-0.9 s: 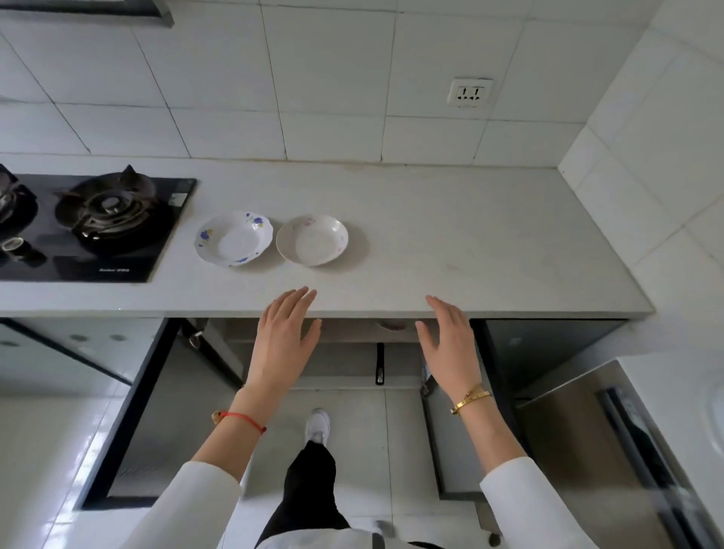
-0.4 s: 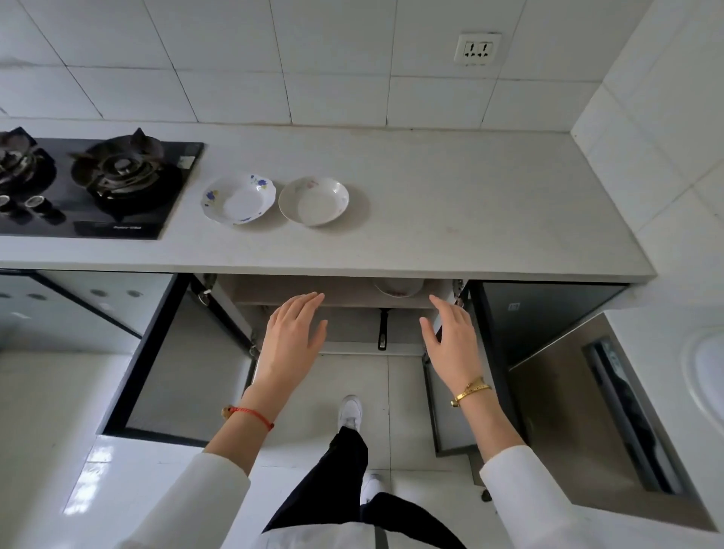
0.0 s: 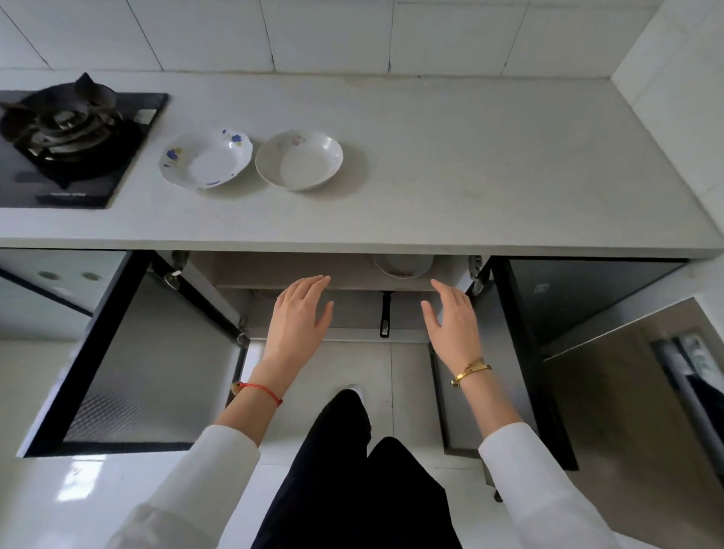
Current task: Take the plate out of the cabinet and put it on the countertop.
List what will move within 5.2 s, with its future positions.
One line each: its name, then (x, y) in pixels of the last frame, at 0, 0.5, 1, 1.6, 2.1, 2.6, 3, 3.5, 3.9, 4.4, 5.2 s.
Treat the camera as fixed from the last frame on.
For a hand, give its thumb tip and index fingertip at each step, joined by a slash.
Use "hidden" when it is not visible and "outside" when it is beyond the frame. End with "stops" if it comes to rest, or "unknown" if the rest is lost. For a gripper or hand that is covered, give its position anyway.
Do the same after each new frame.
white plate with red and orange pattern: (403, 261) (403, 261) (403, 261) (403, 261) (401, 259) (400, 262) (396, 282) (383, 302) (377, 308) (371, 296) (370, 342)
left hand: (328, 303)/(324, 280) (344, 298)/(343, 280) (360, 295)/(358, 281) (373, 269)/(370, 260) (379, 264)/(374, 252) (378, 267)/(377, 256) (372, 289)/(372, 276) (357, 310)/(348, 290) (350, 318)/(343, 297) (344, 312)/(335, 290) (325, 384)/(316, 339)
right hand: (425, 302)/(433, 283) (408, 297)/(416, 283) (418, 292)/(427, 279) (426, 267)/(435, 258) (423, 266)/(428, 257) (423, 271)/(427, 260) (419, 289)/(422, 275) (407, 310)/(415, 291) (400, 317)/(410, 298) (396, 312)/(405, 292) (411, 372)/(420, 339)

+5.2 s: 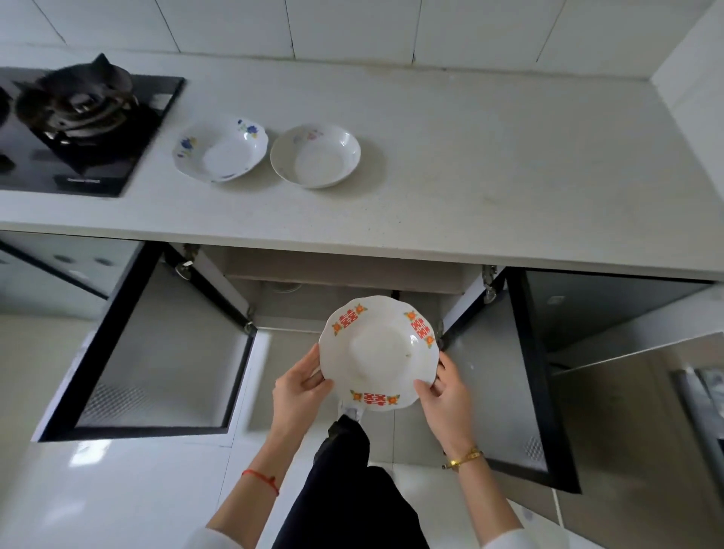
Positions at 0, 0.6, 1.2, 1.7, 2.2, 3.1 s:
white plate with red and orange pattern: (379, 352) (418, 283) (415, 162) (418, 139) (419, 142) (417, 152)
left hand: (331, 390)/(325, 345) (356, 325)/(357, 262) (366, 183)/(367, 151) (376, 159)/(373, 131) (379, 166)/(377, 139) (379, 171)/(382, 145)
right hand: (417, 383)/(429, 350) (466, 324)/(484, 284) (449, 191)/(463, 167) (451, 166)/(459, 142) (453, 166)/(461, 142) (445, 177)/(465, 155)

